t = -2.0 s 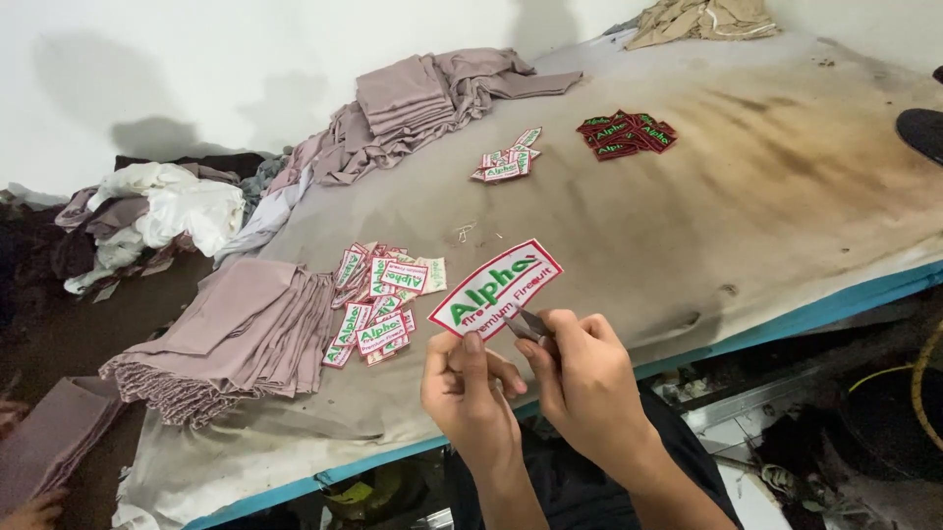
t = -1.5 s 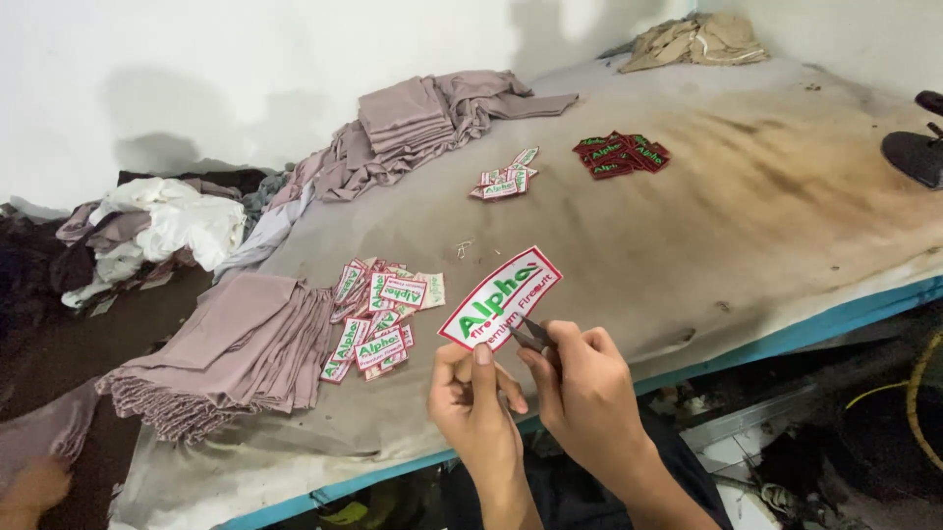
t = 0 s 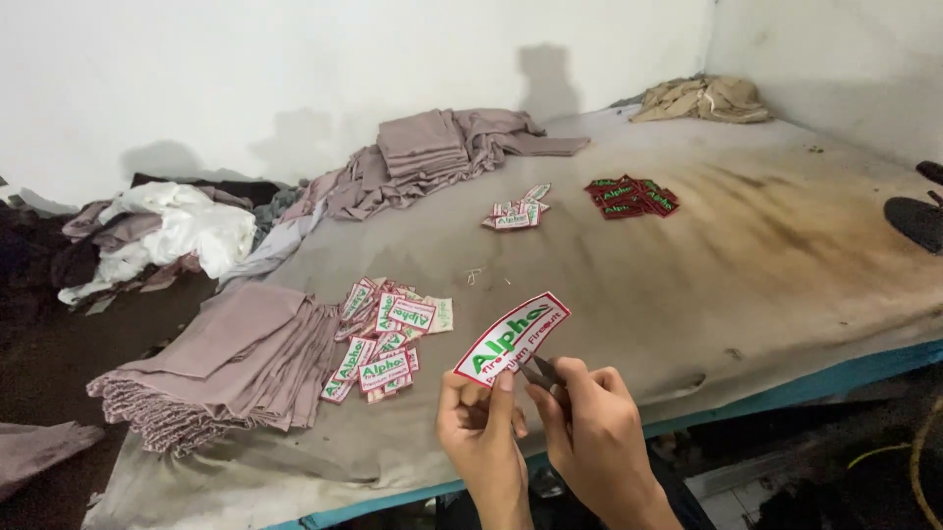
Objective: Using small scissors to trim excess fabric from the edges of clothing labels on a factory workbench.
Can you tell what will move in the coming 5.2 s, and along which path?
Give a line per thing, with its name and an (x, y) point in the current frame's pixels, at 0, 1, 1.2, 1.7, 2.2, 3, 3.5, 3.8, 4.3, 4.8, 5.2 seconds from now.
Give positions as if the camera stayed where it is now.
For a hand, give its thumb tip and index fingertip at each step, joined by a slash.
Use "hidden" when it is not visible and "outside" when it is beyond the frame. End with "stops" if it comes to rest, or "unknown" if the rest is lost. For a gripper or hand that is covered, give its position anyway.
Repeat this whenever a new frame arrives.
white Alpha label with red border: (511, 339) (514, 347) (510, 341) (511, 341) (515, 348) (512, 348) (509, 349) (508, 353) (538, 370) (503, 360) (489, 350)
small dark thread snips: (542, 374) (548, 379) (543, 380) (546, 380) (546, 386) (537, 384) (534, 391) (540, 390) (623, 368) (579, 387) (563, 370)
left hand: (504, 371)/(493, 390) (508, 379)/(496, 386) (506, 379)/(496, 385) (506, 379)/(494, 391) (510, 384)/(499, 387) (513, 391)/(498, 376) (510, 393)/(493, 381) (501, 388)/(488, 382) (522, 396)/(524, 389) (516, 377)/(530, 385) (501, 373)/(514, 376)
right hand: (538, 389)/(547, 383) (540, 397)/(543, 378) (538, 397)/(538, 393) (545, 396)/(551, 389) (542, 400)/(553, 397) (538, 399)/(537, 380) (537, 406)/(542, 401) (544, 407)/(538, 407) (590, 366)/(579, 377) (551, 382)/(540, 377) (558, 385)/(571, 364)

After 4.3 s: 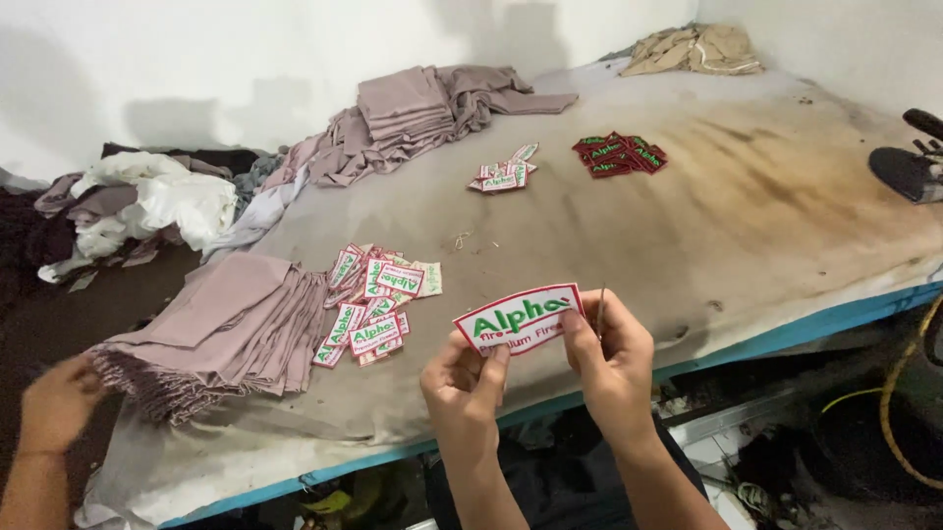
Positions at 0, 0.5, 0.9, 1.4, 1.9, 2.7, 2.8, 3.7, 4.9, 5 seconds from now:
white Alpha label with red border: (519, 319) (485, 312) (470, 303) (461, 311) (466, 310) (455, 310) (448, 308) (443, 309) (463, 301) (458, 302)
small dark thread snips: (601, 314) (559, 334) (543, 319) (528, 330) (521, 333) (518, 341) (518, 337) (515, 345) (519, 310) (518, 310)
left hand: (504, 346)/(506, 340) (498, 328)/(512, 336) (483, 324)/(496, 327) (477, 327)/(489, 325) (480, 328)/(494, 334) (472, 327)/(486, 331) (467, 323)/(483, 332) (461, 323)/(480, 340) (481, 319)/(494, 317) (488, 323)/(491, 321)
right hand: (569, 312)/(559, 325) (532, 330)/(521, 327) (539, 333)/(551, 312) (539, 333)/(538, 320) (532, 335)/(529, 330) (535, 344)/(525, 334) (535, 342)/(532, 341) (525, 353)/(524, 340) (526, 321)/(520, 296) (530, 322)/(522, 297)

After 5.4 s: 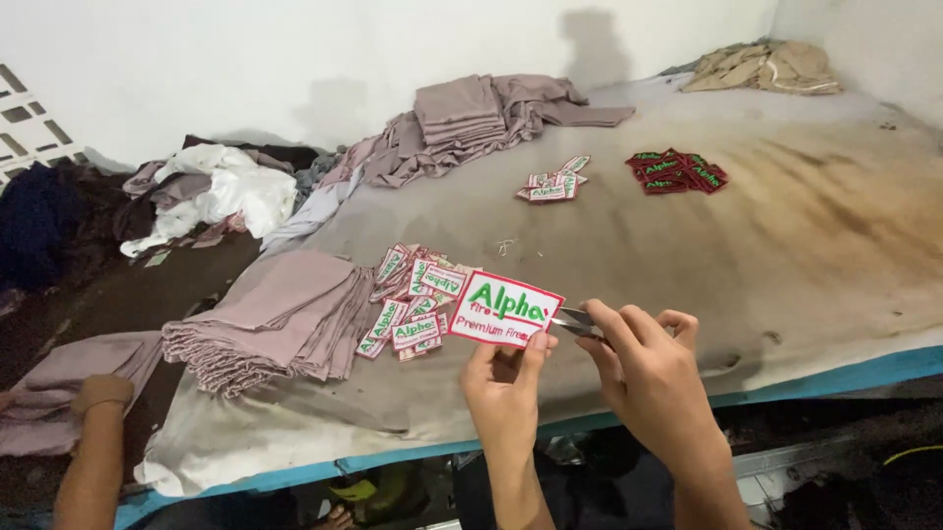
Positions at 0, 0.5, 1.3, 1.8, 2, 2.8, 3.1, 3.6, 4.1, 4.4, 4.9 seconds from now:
white Alpha label with red border: (505, 311) (515, 301) (524, 298) (529, 298) (541, 290) (528, 291) (511, 301) (514, 321) stops
small dark thread snips: (576, 322) (580, 323) (590, 325) (585, 329) (593, 329) (604, 344) (601, 340) (593, 338) (584, 343) stops
left hand: (540, 332)/(541, 331) (546, 332)/(545, 322) (550, 331)/(546, 313) (550, 333)/(543, 312) (541, 339)/(557, 317) (541, 334)/(545, 312) (533, 335)/(529, 310) (542, 335)/(567, 329) (546, 347)/(558, 350) (546, 343)/(562, 343) (546, 340)/(569, 353)
right hand: (587, 335)/(585, 314) (592, 336)/(584, 312) (606, 334)/(598, 314) (602, 339)/(594, 315) (608, 342)/(596, 306) (608, 361)/(609, 338) (604, 354)/(614, 336) (600, 349)/(608, 337) (599, 350)/(602, 340) (603, 340)/(605, 344) (595, 345)/(600, 335)

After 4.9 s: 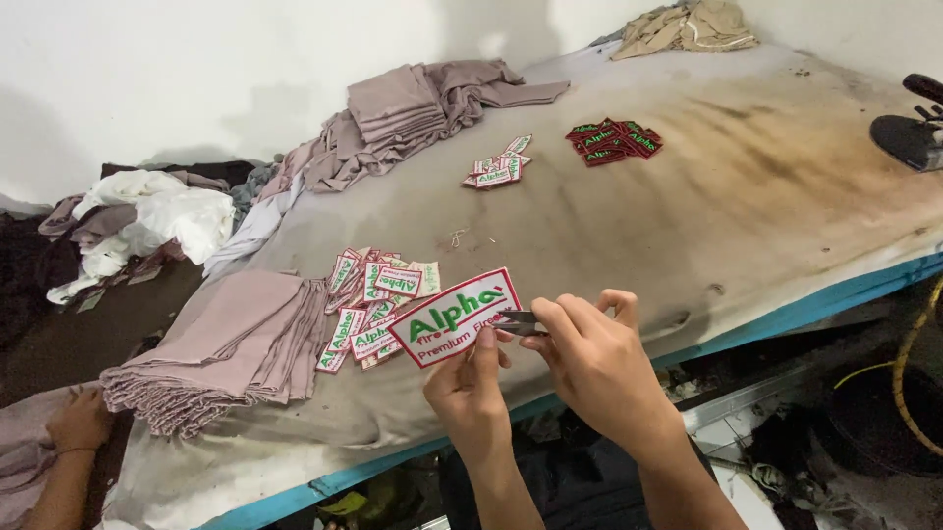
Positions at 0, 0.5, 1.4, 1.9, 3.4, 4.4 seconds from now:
left hand: (485, 333)/(511, 341) (490, 334)/(512, 335) (468, 343)/(483, 334) (464, 349)/(457, 346) (468, 337)/(448, 323) (468, 337)/(446, 318)

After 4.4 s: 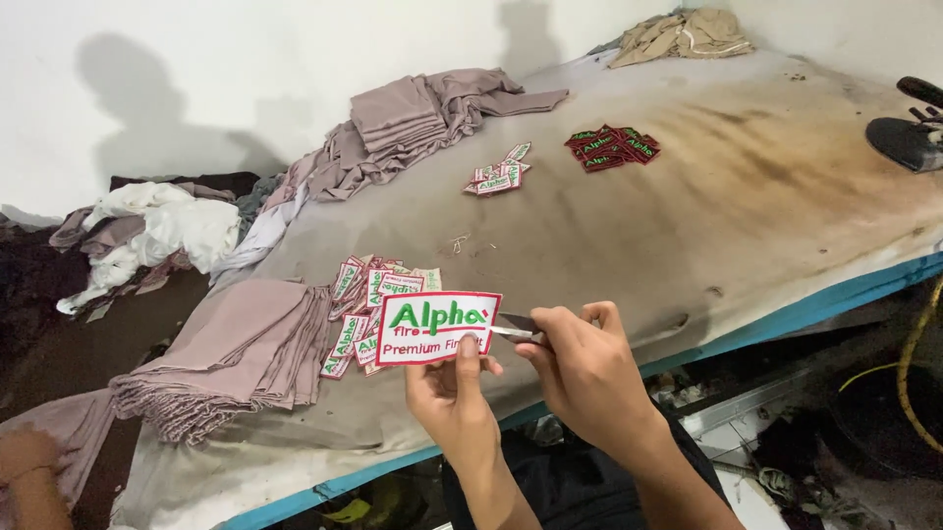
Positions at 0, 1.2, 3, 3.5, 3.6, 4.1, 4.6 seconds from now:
white Alpha label with red border: (438, 327) (454, 339) (455, 247) (416, 195) (412, 194) (420, 175) (447, 156)
small dark thread snips: (522, 330) (516, 332) hidden hidden hidden (492, 260) (522, 223)
left hand: (467, 338)/(445, 320) (476, 347)/(455, 332) (489, 289)/(479, 291) (474, 265)/(464, 266) (472, 266)/(463, 268) (476, 276)/(472, 281) (434, 326)/(425, 323)

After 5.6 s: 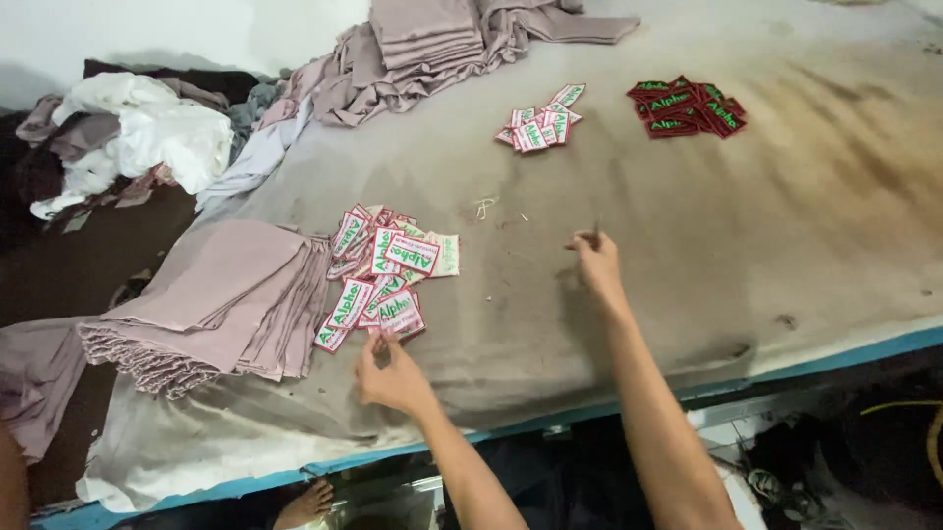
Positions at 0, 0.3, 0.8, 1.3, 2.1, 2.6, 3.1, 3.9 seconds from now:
small dark thread snips: (597, 237) (552, 291) (753, 518) (624, 492) (639, 471) (590, 463) (600, 466) (613, 495)
white Alpha label with red border: (379, 336) (475, 308) outside outside outside outside outside outside
left hand: (394, 331)/(379, 328) (444, 321)/(436, 329) outside/(642, 514) (572, 508)/(582, 514) (562, 491)/(569, 494) (570, 486)/(578, 489) (573, 485)/(566, 469) (522, 495)/(576, 485)
right hand: (580, 236)/(577, 234) (516, 293)/(517, 283) (672, 496)/(672, 494) (626, 520)/(634, 483) (654, 510)/(634, 472) (606, 487)/(616, 480) (611, 491)/(622, 471) (626, 520)/(636, 507)

